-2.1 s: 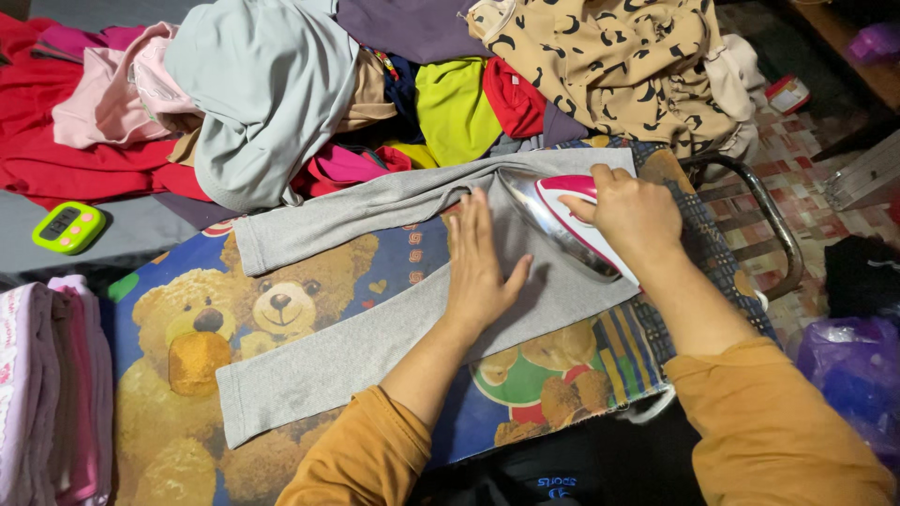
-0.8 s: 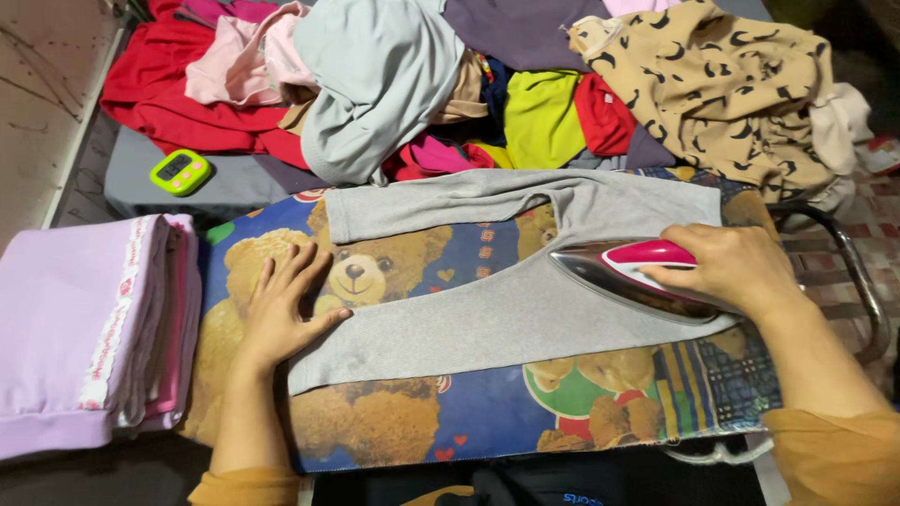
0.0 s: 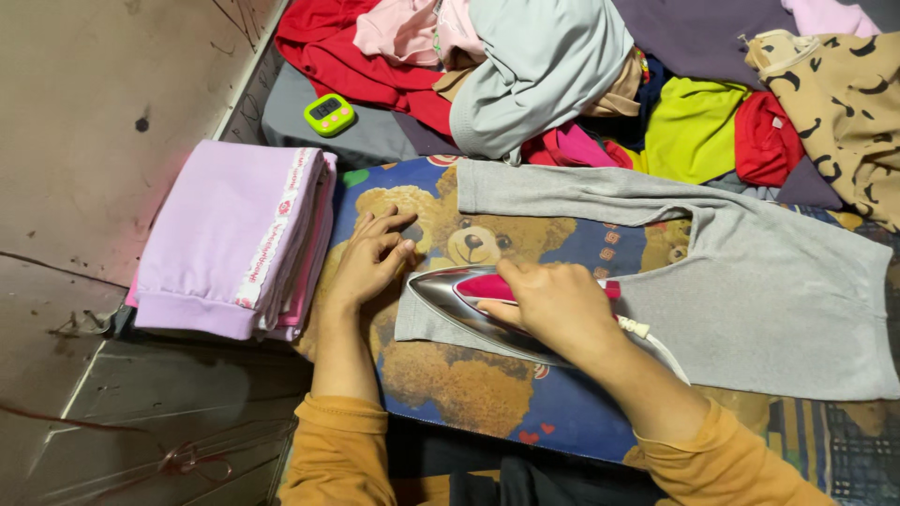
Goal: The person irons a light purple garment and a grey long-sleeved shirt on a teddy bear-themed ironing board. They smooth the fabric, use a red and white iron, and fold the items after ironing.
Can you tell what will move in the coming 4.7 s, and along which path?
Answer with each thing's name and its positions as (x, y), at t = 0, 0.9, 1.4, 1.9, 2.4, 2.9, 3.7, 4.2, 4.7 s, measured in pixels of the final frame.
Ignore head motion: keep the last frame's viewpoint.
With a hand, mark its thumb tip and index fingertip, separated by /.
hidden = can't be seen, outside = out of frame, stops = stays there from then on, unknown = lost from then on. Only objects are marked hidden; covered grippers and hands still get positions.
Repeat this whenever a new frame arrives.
red and white iron: (492, 302) (468, 323) (477, 320) (463, 289) (549, 321) (466, 287) (516, 305) (581, 331) (684, 308)
left hand: (411, 247)/(409, 261) (417, 278)/(410, 275) (417, 269)/(411, 267) (394, 230)/(404, 227) (418, 259)/(409, 226) (396, 226)/(405, 219) (425, 276)/(417, 250) (434, 256)/(420, 238) (509, 212)/(465, 170)
right hand: (481, 309)/(508, 274) (461, 342)/(484, 304) (461, 339)/(489, 306) (432, 290)/(457, 254) (536, 325)/(566, 291) (449, 290)/(478, 260) (507, 318)/(537, 287) (573, 346)/(596, 310) (681, 316)/(709, 289)

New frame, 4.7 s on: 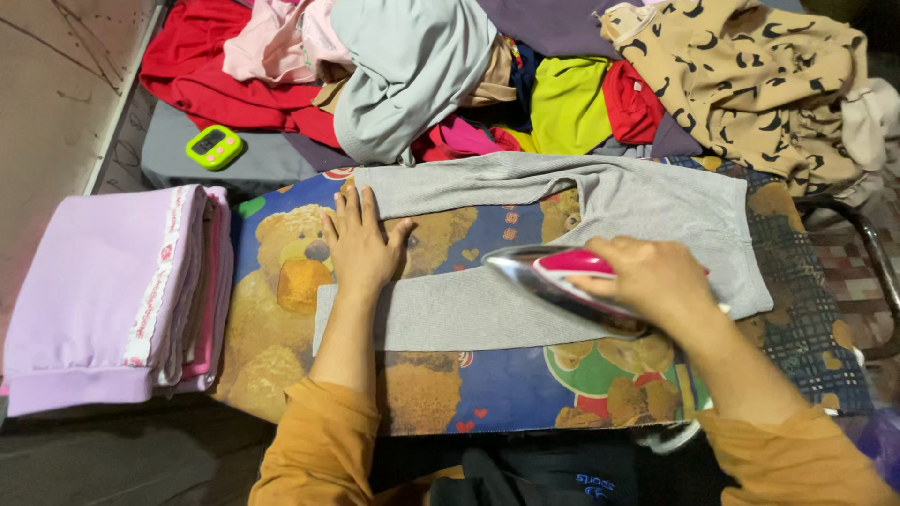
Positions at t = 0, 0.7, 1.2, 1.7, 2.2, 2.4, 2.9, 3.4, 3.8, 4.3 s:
red and white iron: (577, 278) (633, 310) (690, 219) (722, 327) (715, 225) (732, 232) (760, 283) (716, 229) (699, 300) (668, 254)
left hand: (412, 220)/(362, 188) (424, 225)/(384, 180) (475, 281)/(441, 196) (477, 275)/(442, 197) (474, 276)/(439, 198) (474, 276)/(441, 197) (470, 276)/(437, 198) (465, 277)/(435, 198) (464, 277)/(432, 198) (461, 280)/(426, 200)
right hand: (574, 286)/(594, 256) (635, 320)/(656, 290) (691, 193)/(742, 192) (729, 293)/(772, 301) (718, 195)/(755, 178) (734, 199)/(768, 190) (763, 261)/(783, 235) (708, 207)/(725, 182) (697, 305)/(700, 274) (668, 255)/(673, 224)

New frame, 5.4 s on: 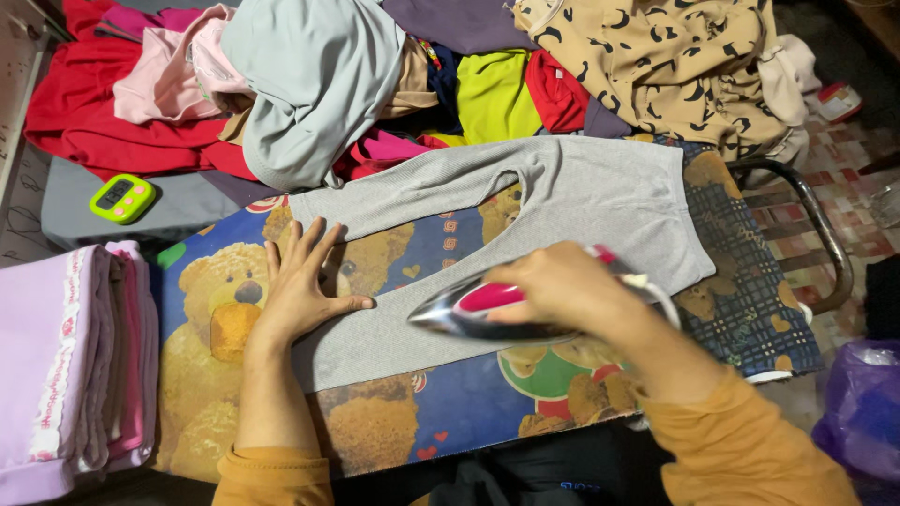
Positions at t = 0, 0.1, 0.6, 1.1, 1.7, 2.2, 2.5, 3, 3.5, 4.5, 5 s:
red and white iron: (506, 305) (558, 278) (616, 271) (435, 330) (342, 350) (609, 277) (603, 273) (381, 336) (441, 318) (572, 275) (522, 282)
left hand: (372, 311)/(341, 227) (372, 310)/(341, 227) (373, 312)/(338, 228) (325, 294)/(290, 233) (324, 313)/(276, 240) (322, 327)/(278, 239) stops
right hand: (489, 324)/(491, 285) (548, 290)/(544, 256) (617, 278)/(616, 242) (420, 351)/(423, 303) (315, 375)/(328, 327) (594, 259)/(619, 240) (588, 261)/(603, 236) (363, 361)/(373, 313) (418, 328)/(434, 281) (558, 262)/(574, 240) (509, 277)/(525, 247)

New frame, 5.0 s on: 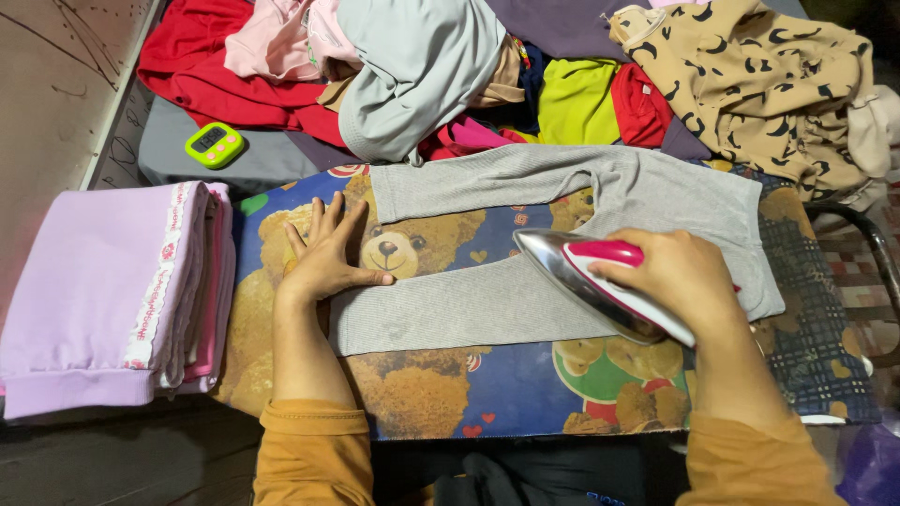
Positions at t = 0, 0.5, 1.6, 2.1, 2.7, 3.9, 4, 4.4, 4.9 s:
red and white iron: (602, 278) (573, 313) (454, 327) (665, 313) outside (882, 225) stops
grey leggings: (605, 218) (605, 218) (605, 218) (605, 218) (605, 218) (610, 226) (609, 223) (623, 278) (663, 325)
left hand: (390, 291)/(362, 203) (384, 294)/(363, 205) (387, 290)/(354, 200) (388, 290)/(355, 201) (379, 288)/(351, 204) (350, 295)/(332, 291) (339, 281)/(326, 279) (360, 330)/(345, 306) (401, 383)/(397, 348)
right hand: (592, 270)/(608, 246) (564, 302)/(581, 281) (431, 344)/(458, 311) (652, 292)/(682, 282) outside (754, 305)/(769, 309) (744, 303)/(762, 305) (791, 369)/(807, 359) (767, 365)/(779, 361)

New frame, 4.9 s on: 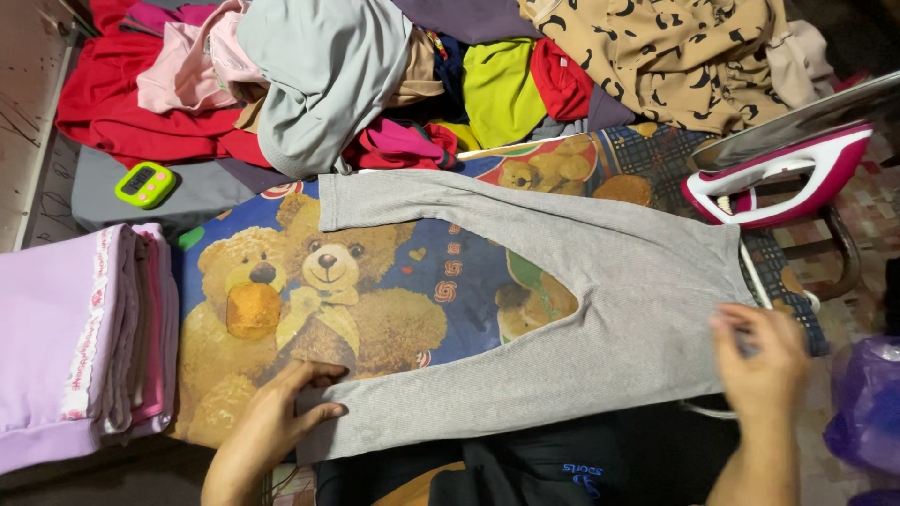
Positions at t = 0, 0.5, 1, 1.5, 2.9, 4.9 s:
red and white iron: (787, 164) (787, 164) (787, 164) (787, 164) (787, 164) (737, 200)
grey leggings: (593, 302) (598, 315) (597, 313) (587, 312) (562, 305) (573, 300)
left hand: (344, 407)/(338, 372) (319, 437)/(325, 376) (347, 254)/(344, 220) (293, 356)/(286, 323) (272, 294)/(255, 308) (362, 309)/(367, 261)
right hand: (714, 321)/(725, 316) (582, 399)/(575, 389) (620, 332)/(655, 289) (712, 292)/(743, 270) (689, 243)/(705, 234) (786, 204)/(808, 209)

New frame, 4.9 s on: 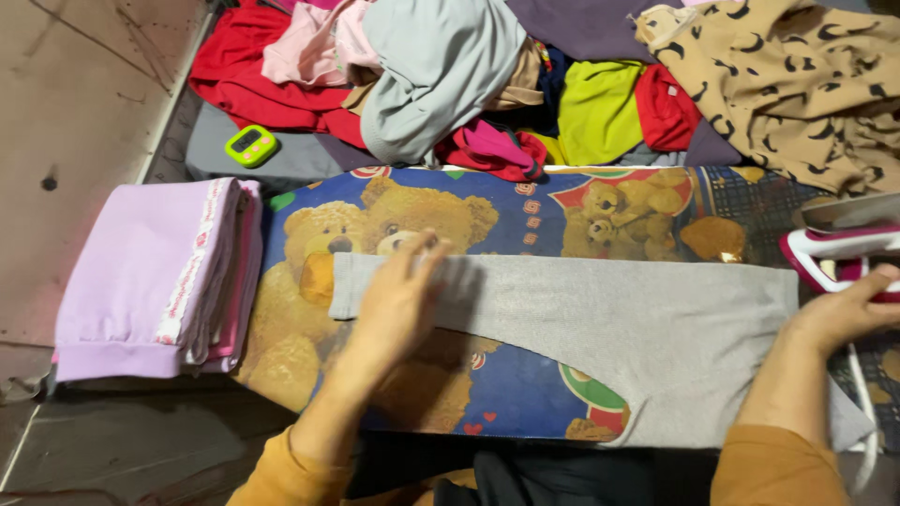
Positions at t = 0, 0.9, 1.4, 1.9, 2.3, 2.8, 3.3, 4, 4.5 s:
red and white iron: (848, 249) outside (685, 257) (404, 293) (346, 276) (333, 290) (328, 298) (470, 276) (600, 279)
left hand: (428, 290)/(442, 245) (655, 372)/(666, 289) (337, 232)/(331, 219) (330, 251)/(320, 249) (320, 241)/(322, 240) (334, 254)/(327, 248) (328, 244)/(324, 242) (339, 254)/(325, 249) (337, 253)/(328, 248)

